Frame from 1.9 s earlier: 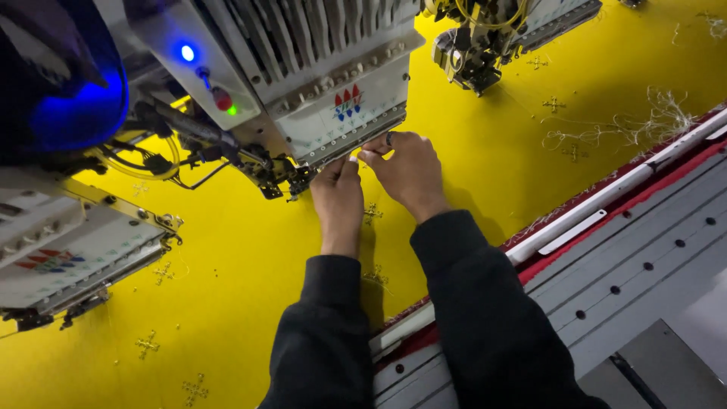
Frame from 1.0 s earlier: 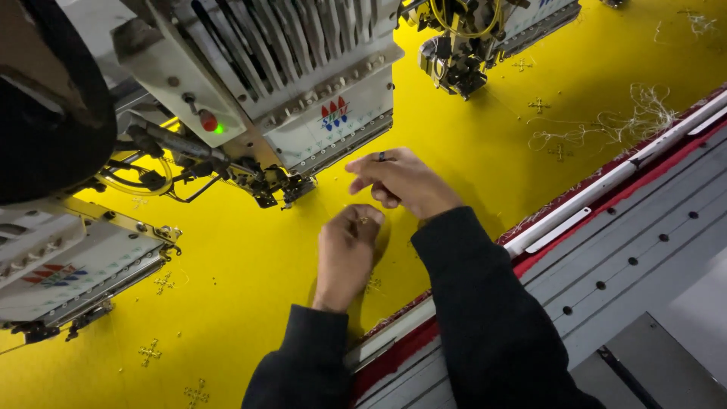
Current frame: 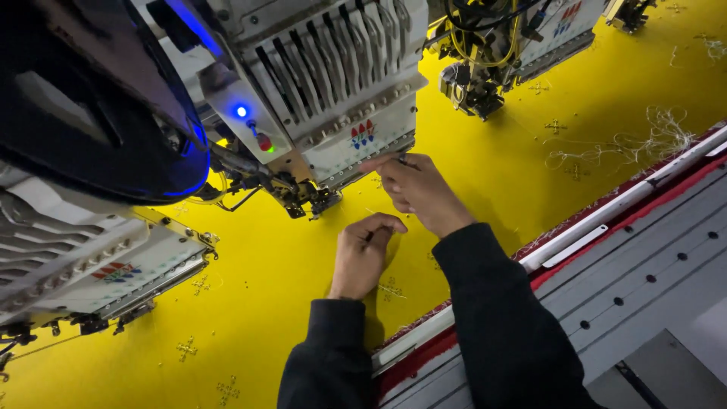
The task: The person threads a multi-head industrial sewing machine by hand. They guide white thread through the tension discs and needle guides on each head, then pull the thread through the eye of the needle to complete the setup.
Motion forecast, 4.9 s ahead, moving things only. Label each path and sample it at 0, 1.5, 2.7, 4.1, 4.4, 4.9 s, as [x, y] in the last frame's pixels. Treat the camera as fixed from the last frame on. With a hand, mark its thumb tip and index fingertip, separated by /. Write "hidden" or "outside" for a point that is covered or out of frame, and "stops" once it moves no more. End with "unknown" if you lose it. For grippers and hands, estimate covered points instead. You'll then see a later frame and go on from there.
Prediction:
white sewing thread: [398, 216] [396, 149] [380, 204] [394, 151] stops
left hand: [387, 226]/[410, 223] [386, 199]/[386, 167] [381, 197]/[386, 215] [385, 179]/[397, 163] [383, 175]/[393, 164] [383, 172]/[390, 169]
right hand: [382, 171]/[361, 167] [404, 142]/[398, 150] [390, 197]/[384, 202] [401, 142]/[395, 142] stops

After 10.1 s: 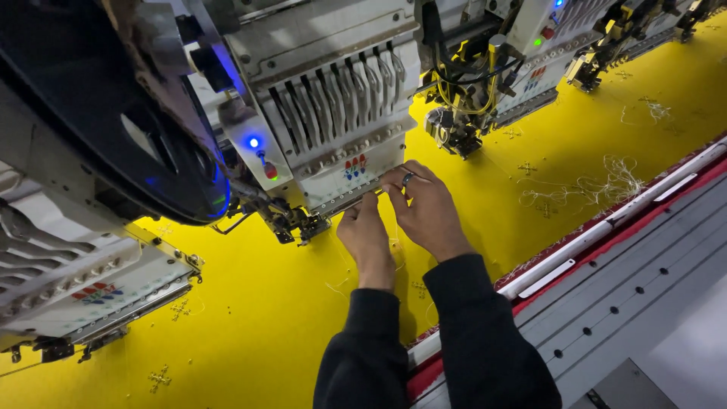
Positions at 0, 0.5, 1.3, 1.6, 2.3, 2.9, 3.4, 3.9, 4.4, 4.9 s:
left hand: [373, 196]/[379, 203] [374, 199]/[378, 209] [368, 201]/[368, 216] [368, 201]/[372, 207] [372, 200]/[373, 212] [369, 197]/[370, 214] [370, 200]/[375, 205] [370, 197]/[372, 209] [371, 196]/[379, 212] [370, 199]/[373, 215]

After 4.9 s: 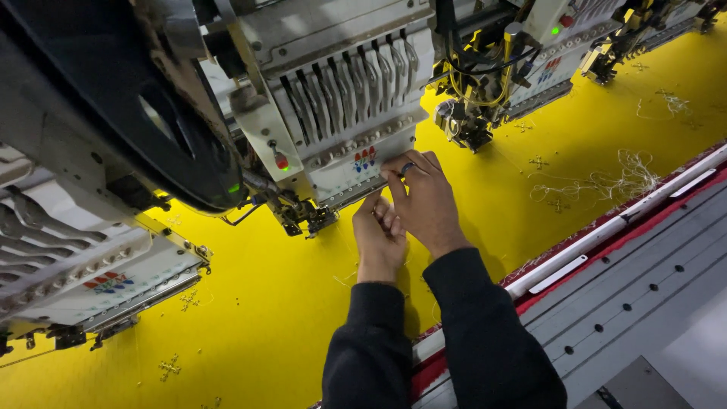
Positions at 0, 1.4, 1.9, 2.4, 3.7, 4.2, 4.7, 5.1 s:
white sewing thread: [383, 181] [382, 195] [380, 216] [382, 206] [391, 211] [398, 221] [407, 207] [364, 209]
left hand: [377, 192]/[381, 208] [374, 203]/[389, 213] [372, 215]/[376, 220] [374, 212]/[379, 216] [382, 205]/[381, 196] [401, 239]/[409, 240] [413, 208]/[415, 220] [354, 213]/[366, 226]
right hand: [388, 173]/[383, 169] [391, 183]/[382, 185] [385, 215]/[385, 215] [405, 188]/[395, 181] [395, 219]/[392, 217] [407, 199]/[394, 194] [403, 230]/[402, 235] [380, 199]/[374, 197]

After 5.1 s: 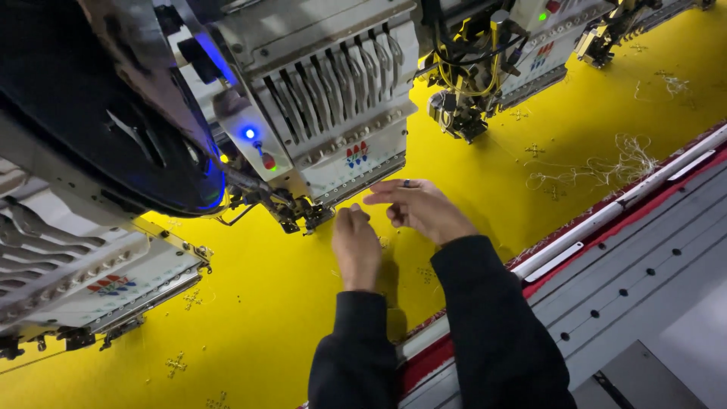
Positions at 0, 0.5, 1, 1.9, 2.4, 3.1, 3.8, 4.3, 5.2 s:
white sewing thread: [361, 204] [378, 204] [372, 205] [379, 207] [381, 209] [378, 209] [371, 225] [374, 204] [371, 194]
left hand: [352, 209]/[364, 222] [371, 211]/[373, 221] [374, 217]/[372, 218] [378, 213]/[387, 218] [378, 213]/[388, 223] [379, 209]/[386, 221] [371, 222]/[372, 234] [365, 209]/[366, 205] [375, 209]/[372, 187]
right hand: [376, 194]/[371, 193] [379, 190]/[383, 191] [378, 189]/[379, 187] [380, 191]/[376, 189] [376, 195]/[371, 193] [384, 222]/[380, 224] [380, 223]/[376, 225] [384, 198]/[389, 201] [376, 193]/[383, 191]

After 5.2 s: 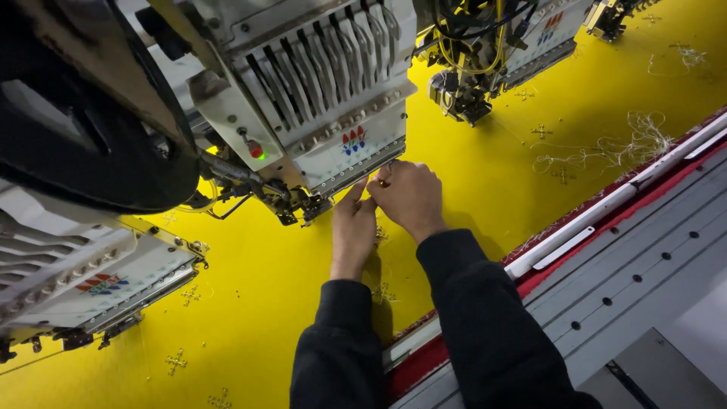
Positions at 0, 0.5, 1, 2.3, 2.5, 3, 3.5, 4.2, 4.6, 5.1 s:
white sewing thread: [369, 182] [369, 182] [370, 181] [370, 179] [371, 177] [371, 177] [378, 184] [384, 204] [383, 223] [389, 203]
left hand: [373, 197]/[370, 174] [376, 201]/[372, 177] [373, 202]/[369, 180] [372, 202]/[368, 179] [369, 197]/[368, 176] [374, 180]/[371, 184] [370, 194]/[374, 195] [373, 197]/[391, 198] [366, 203]/[378, 190] [386, 211]/[405, 206]
right hand: [374, 181]/[382, 178] [375, 181]/[382, 178] [374, 179]/[383, 180] [379, 178]/[385, 182] [378, 176]/[381, 178] [386, 172]/[381, 167] [393, 178]/[383, 170] [394, 220]/[405, 225] [400, 225]/[406, 235] [380, 168]/[370, 167]

